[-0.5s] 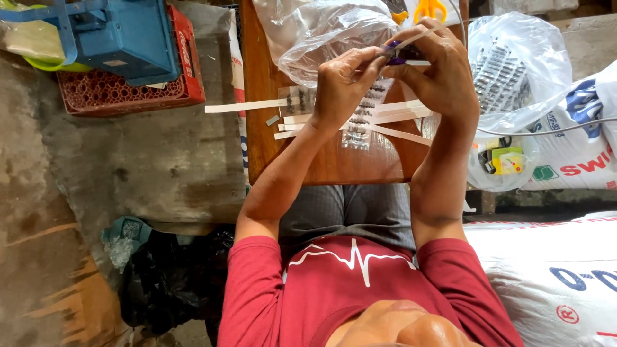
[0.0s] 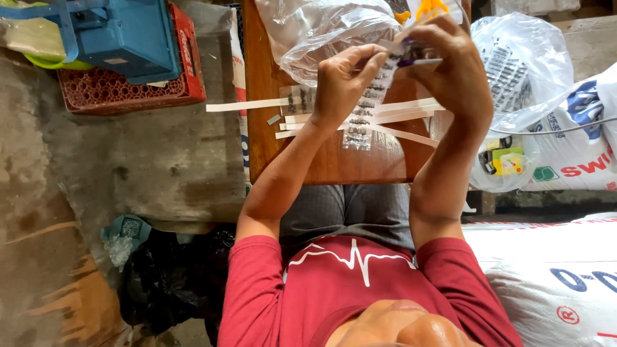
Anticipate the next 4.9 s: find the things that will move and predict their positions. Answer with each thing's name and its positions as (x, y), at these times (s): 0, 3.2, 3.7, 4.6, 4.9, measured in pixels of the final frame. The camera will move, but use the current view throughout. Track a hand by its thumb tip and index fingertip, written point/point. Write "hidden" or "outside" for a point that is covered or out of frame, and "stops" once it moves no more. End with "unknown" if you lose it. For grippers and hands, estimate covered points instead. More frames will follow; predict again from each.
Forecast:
paper strip with attached clear sachets: (368, 99) (217, 203) (254, 215) (324, 204) (329, 206)
loose white paper strip: (401, 134) (401, 134) (364, 132) (384, 137) (384, 137)
left hand: (383, 59)/(385, 50) (192, 190)/(195, 182) (234, 190)/(241, 187) (314, 203)/(318, 198) (324, 202)/(325, 199)
right hand: (393, 73)/(399, 40) outside (376, 142)/(383, 144) (337, 193)/(338, 194) (343, 186)/(338, 191)

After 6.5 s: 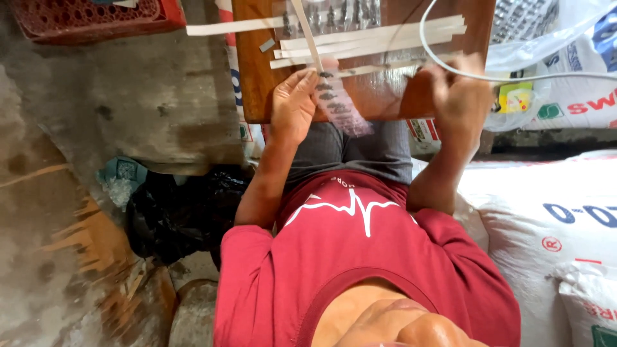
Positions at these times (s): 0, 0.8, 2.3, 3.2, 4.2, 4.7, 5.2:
paper strip with attached clear sachets: (334, 101) (279, 1) outside (396, 18) (392, 9) stops
left hand: (314, 78)/(321, 71) outside outside outside outside outside outside
right hand: (427, 69)/(429, 73) outside outside outside outside outside outside

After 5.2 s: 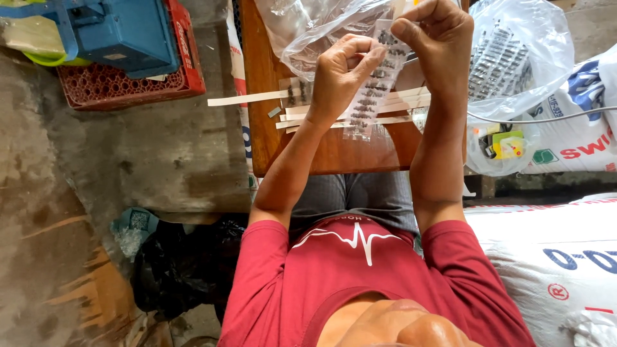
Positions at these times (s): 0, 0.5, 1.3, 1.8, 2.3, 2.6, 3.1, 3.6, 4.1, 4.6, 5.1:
small clear sachet of dark bits: (388, 37) (388, 34) (376, 39) (381, 40) (377, 40) stops
left hand: (383, 52)/(384, 51) (368, 48)/(379, 48) (375, 47)/(377, 46) (367, 44)/(376, 44) (374, 44)/(377, 40) (370, 42)/(374, 43) (373, 44)/(376, 39) (373, 43)/(375, 42) (358, 37)/(370, 35) (356, 33)/(371, 44) (373, 44)/(374, 37)
right hand: (390, 23)/(403, 25) (392, 19)/(411, 24) (385, 24)/(395, 26) (384, 24)/(388, 31) (377, 27)/(383, 33) (385, 21)/(391, 30) (389, 23)/(395, 31) (387, 27)/(391, 29) (390, 23)/(396, 27) (384, 24)/(390, 32) (384, 27)/(391, 34)

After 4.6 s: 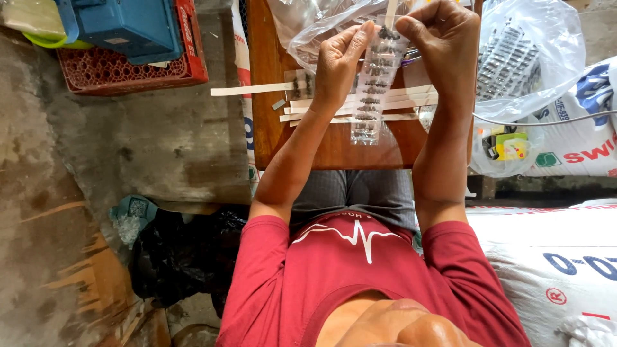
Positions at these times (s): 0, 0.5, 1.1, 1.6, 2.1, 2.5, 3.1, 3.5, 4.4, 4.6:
purple and metal stapler: (412, 55) (412, 55) (412, 55) (412, 55) (412, 55) (412, 55) (412, 55) (412, 55) (448, 48) (455, 47)
left hand: (370, 27)/(383, 39) (386, 39)/(387, 32) (388, 36)/(390, 32) (389, 40)/(391, 32) (389, 40)/(390, 30) (389, 41)/(391, 32) (389, 40)/(390, 30) (387, 39)/(388, 31) (369, 37)/(352, 58) (378, 40)/(381, 32)
right hand: (398, 18)/(404, 27) (397, 22)/(405, 30) (411, 12)/(403, 14) (394, 15)/(400, 25) (395, 15)/(401, 27) (396, 18)/(401, 29) (413, 16)/(417, 22) (436, 34)/(423, 26) (434, 38)/(437, 44) (460, 26)/(459, 45)

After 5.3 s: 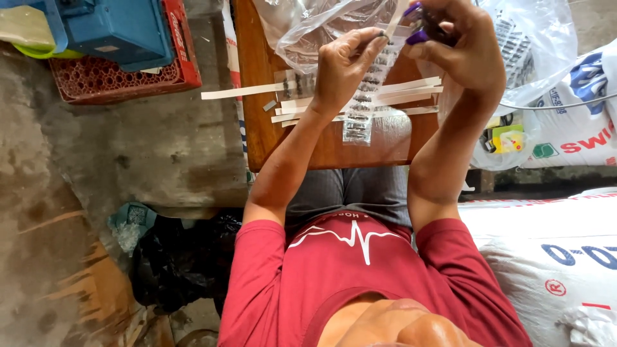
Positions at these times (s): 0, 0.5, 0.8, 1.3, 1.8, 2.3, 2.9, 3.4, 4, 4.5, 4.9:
paper strip with attached clear sachets: (367, 89) (366, 92) (365, 92) (364, 87) (359, 88) (345, 73) (269, 85) (265, 89) (270, 86) (289, 76) (292, 75)
purple and metal stapler: (430, 27) (415, 39) (414, 36) (402, 32) (397, 31) (398, 47) stops
large clear plastic bag: (316, 25) (316, 25) (316, 25) (316, 25) (316, 25) (316, 25) (323, 10) (319, 2) (300, 33) (304, 24) (309, 18)
left hand: (383, 43)/(382, 31) (386, 45)/(385, 33) (386, 44)/(384, 33) (380, 39)/(378, 28) (375, 38)/(374, 25) (342, 18)/(344, 13) (243, 17)/(247, 23) (235, 19)/(251, 28) (237, 14)/(249, 20) (260, 15)/outside (266, 13)/outside
right hand: (409, 47)/(416, 9) (385, 62)/(404, 31) (387, 55)/(396, 27) (381, 46)/(390, 22) (376, 47)/(388, 21) (394, 69)/(390, 28) (331, 28)/outside outside (349, 25)/(340, 7) outside/(349, 8) outside/(359, 4)

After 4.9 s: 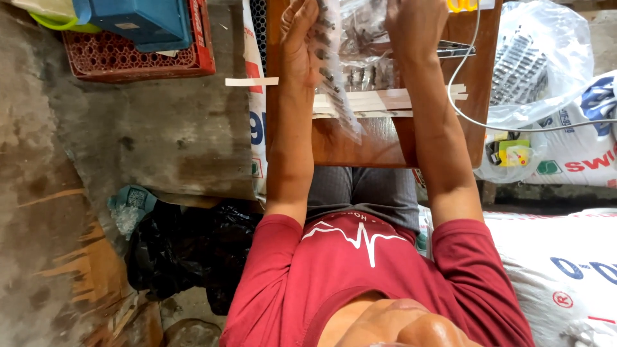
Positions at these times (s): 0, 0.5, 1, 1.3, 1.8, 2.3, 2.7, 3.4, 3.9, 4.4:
paper strip with attached clear sachets: (332, 72) (379, 77) (400, 75) (391, 77) (399, 91) (408, 93) (408, 95) (406, 101) stops
small clear sachet of dark bits: hidden (430, 12) (429, 15) (424, 28) (435, 43) (446, 44) (453, 39) (439, 49) (436, 50) (435, 52)
left hand: (315, 9)/outside (383, 28)/(385, 23) (395, 40)/(396, 31) (394, 32)/(398, 31) (410, 45)/(414, 44) (422, 49)/(422, 41) (426, 53)/(425, 46) (427, 58)/(426, 50) (417, 48)/(427, 47) (426, 55)/(426, 54)
right hand: outside/(396, 9) outside/(465, 2) (449, 3)/(444, 12) (451, 27)/(436, 21) (452, 34)/(449, 41) (447, 28)/(453, 30) (459, 24)/(463, 28) (437, 36)/(453, 36) (433, 35)/(445, 35) (428, 36)/(438, 39)

